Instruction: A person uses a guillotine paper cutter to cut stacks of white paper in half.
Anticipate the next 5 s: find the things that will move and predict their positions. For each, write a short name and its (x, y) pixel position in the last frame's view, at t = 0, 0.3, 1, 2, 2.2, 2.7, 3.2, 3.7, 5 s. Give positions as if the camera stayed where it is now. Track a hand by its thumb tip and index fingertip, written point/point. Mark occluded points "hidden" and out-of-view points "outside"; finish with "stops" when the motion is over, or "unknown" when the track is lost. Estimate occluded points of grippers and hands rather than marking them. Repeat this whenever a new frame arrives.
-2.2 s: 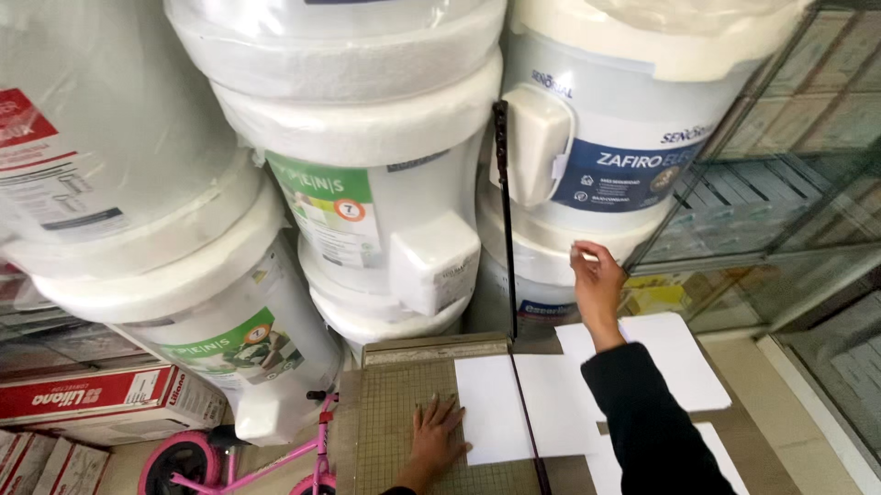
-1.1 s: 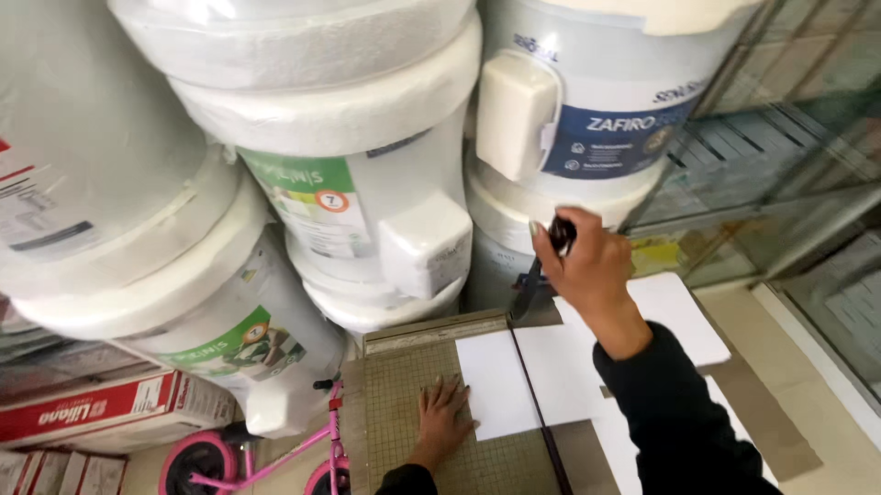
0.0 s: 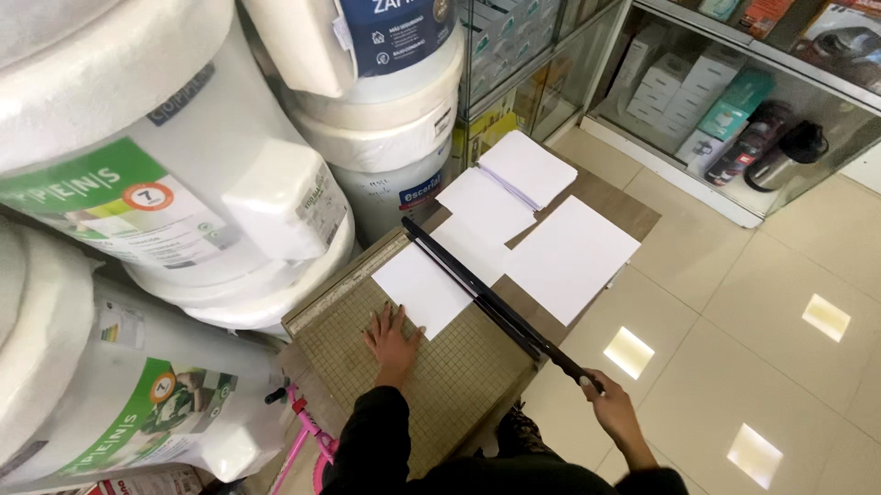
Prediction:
black paper cutter blade arm: (502, 309) (483, 264) (332, 123) (338, 136) stops
white paper sheet: (427, 286) (417, 287) (419, 286) (429, 277) (435, 268) (487, 212) (492, 189) (491, 183) (491, 193)
white paper half sheet: (472, 250) (472, 250) (472, 250) (472, 250) (472, 250) (458, 257) (479, 230) (490, 221) hidden
left hand: (425, 324)/(403, 304) (421, 324)/(399, 304) (421, 330)/(397, 304) (432, 319)/(410, 297) (437, 307)/(401, 291) (512, 257)/(474, 245) (498, 210)/(468, 218) (492, 198)/(464, 205) (473, 188)/(454, 179)
right hand: (584, 380)/(580, 372) (525, 297)/(525, 275) (310, 83)/(296, 74) (467, 290)/(474, 279) (475, 279)/(476, 276) (518, 222)/(520, 212) (524, 217)/(518, 197) (517, 213)/(518, 191) (523, 218)/(517, 194)

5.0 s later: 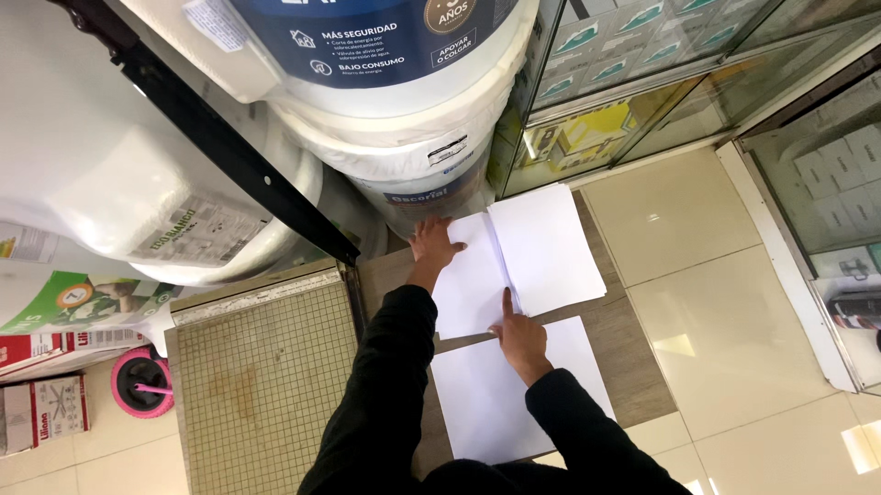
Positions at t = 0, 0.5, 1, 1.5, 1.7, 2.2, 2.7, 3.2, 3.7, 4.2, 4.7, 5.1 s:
white paper sheet: (515, 391) (515, 391) (515, 391) (524, 409) (526, 409) (529, 409) (553, 407) (533, 382) (457, 394) (316, 398) (260, 382) (296, 363)
left hand: (464, 245)/(451, 218) (444, 375)/(412, 344) (472, 486)/(449, 435) outside/(456, 444) (492, 488)/(453, 445) (491, 483)/(449, 443) outside/(459, 453) outside/(415, 467) outside outside/(250, 488) (176, 461)/(183, 447) (218, 419)/(222, 409)
right hand: (491, 328)/(506, 290) (545, 373)/(560, 350) (610, 461)/(622, 458) (605, 434)/(611, 450) (610, 437)/(616, 446) (619, 437)/(624, 429) (655, 441)/(653, 432) (632, 422)/(631, 414) (569, 413)/(569, 402) (413, 421)/(418, 410) (350, 446)/(363, 425) (374, 436)/(393, 418)

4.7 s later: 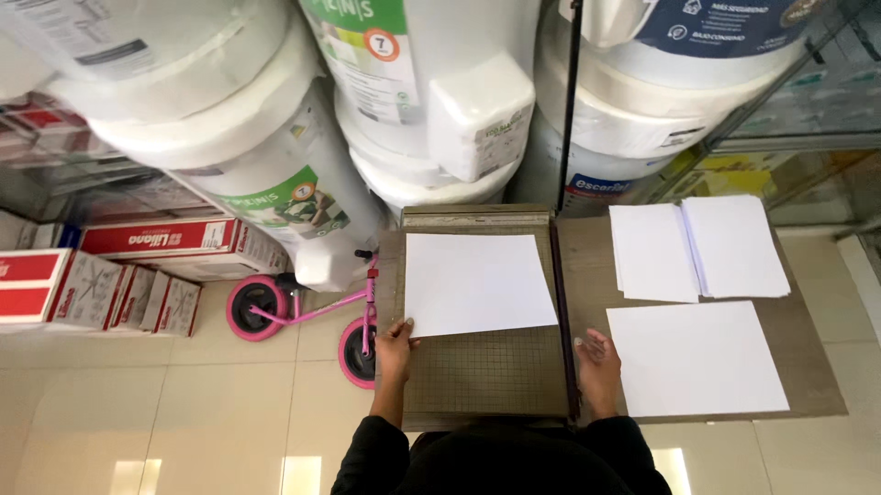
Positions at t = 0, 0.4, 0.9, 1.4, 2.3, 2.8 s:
white paper sheet: (478, 283) (506, 277) (563, 279) (574, 272) stops
left hand: (411, 320)/(406, 316) (443, 300)/(438, 298) (480, 298)/(471, 286) (509, 310)/(505, 273) (505, 311)/(500, 275) (502, 312)/(498, 273)
right hand: (578, 341)/(586, 330) (598, 340)/(607, 335) (631, 306)/(641, 300) (638, 306)/(648, 301) (634, 303)/(644, 299) (631, 304)/(641, 299)

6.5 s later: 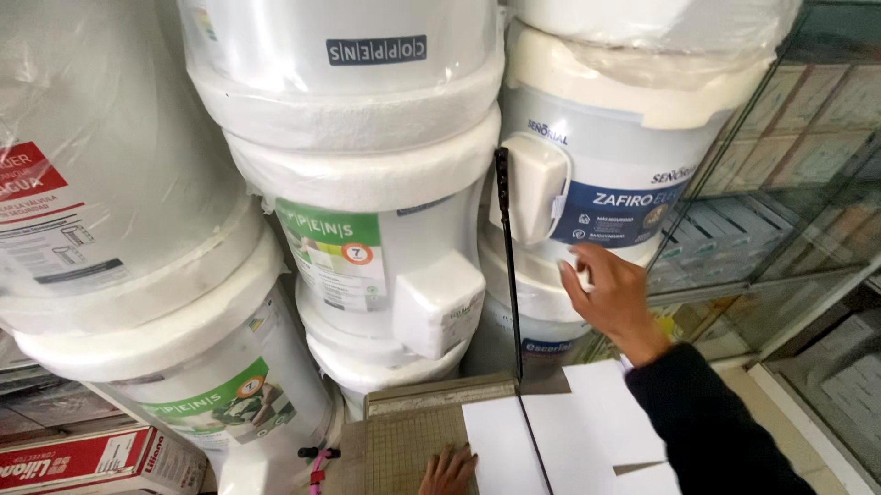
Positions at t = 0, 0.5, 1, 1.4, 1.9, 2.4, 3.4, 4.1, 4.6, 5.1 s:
black paper cutter blade arm: (509, 261) (507, 255) (512, 256) (586, 374) outside outside (602, 404) (506, 255) (516, 275) (516, 275)
white paper sheet: (540, 443) (533, 437) (527, 431) (538, 445) (544, 447) (517, 458) (512, 448) (507, 452) (511, 453) (513, 446)
right hand: (565, 262)/(570, 255) (494, 169)/(501, 140) (493, 163)/(503, 164) (640, 383)/(624, 398) outside outside (607, 419)/(610, 423) (490, 223)/(498, 229) (582, 418)/(597, 407) outside/(571, 475)

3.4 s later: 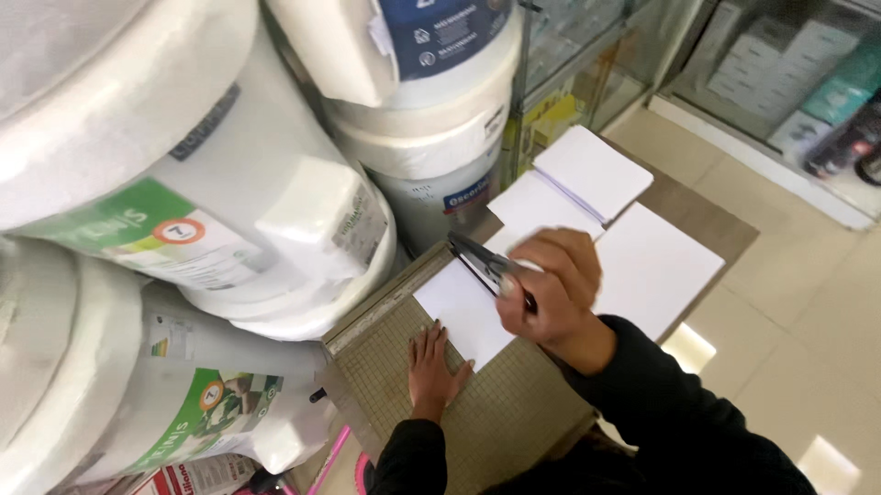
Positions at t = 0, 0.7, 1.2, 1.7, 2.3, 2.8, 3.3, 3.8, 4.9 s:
black paper cutter blade arm: (489, 268) (345, 133) (384, 128) stops
white paper sheet: (464, 311) (458, 317) (464, 312) (467, 300) (469, 298) (468, 297) (479, 300) (475, 313) (527, 235)
white paper half sheet: (505, 247) (505, 247) (505, 247) (517, 256) (545, 210) stops
left hand: (474, 362)/(445, 332) (462, 368)/(437, 335) (471, 365)/(444, 333) (469, 354)/(444, 325) (471, 354)/(443, 323) (472, 354)/(455, 322) (470, 357)/(460, 325) (472, 357)/(462, 325) (464, 360)/(451, 328)
right hand: (500, 280)/(507, 279) (311, 105)/(328, 107) (515, 246)/(525, 229) (533, 321)/(525, 298) (535, 261)/(536, 240) (497, 288)/(504, 290) (499, 288)/(505, 284) (499, 283)/(508, 281) (544, 197)/(542, 197)

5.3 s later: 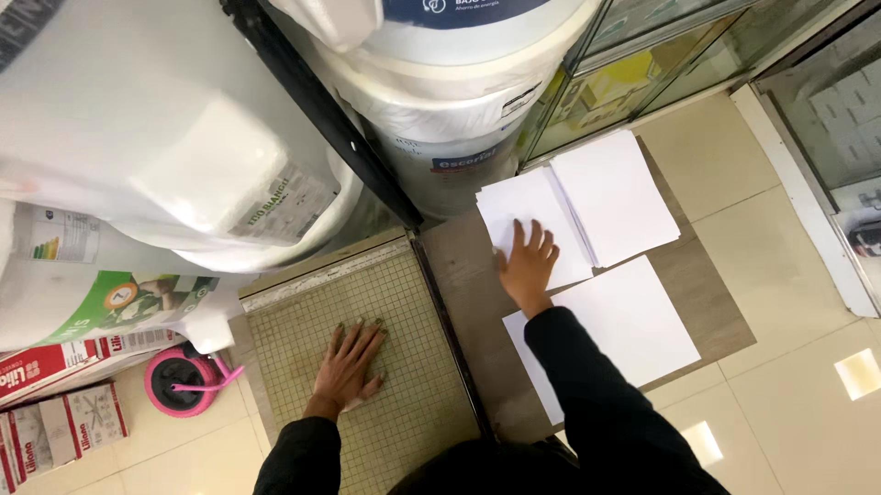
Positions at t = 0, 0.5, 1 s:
white paper sheet: (531, 231) (540, 234) (546, 258)
right hand: (499, 250)/(518, 220) (506, 274)/(523, 247) (578, 443)/(574, 432)

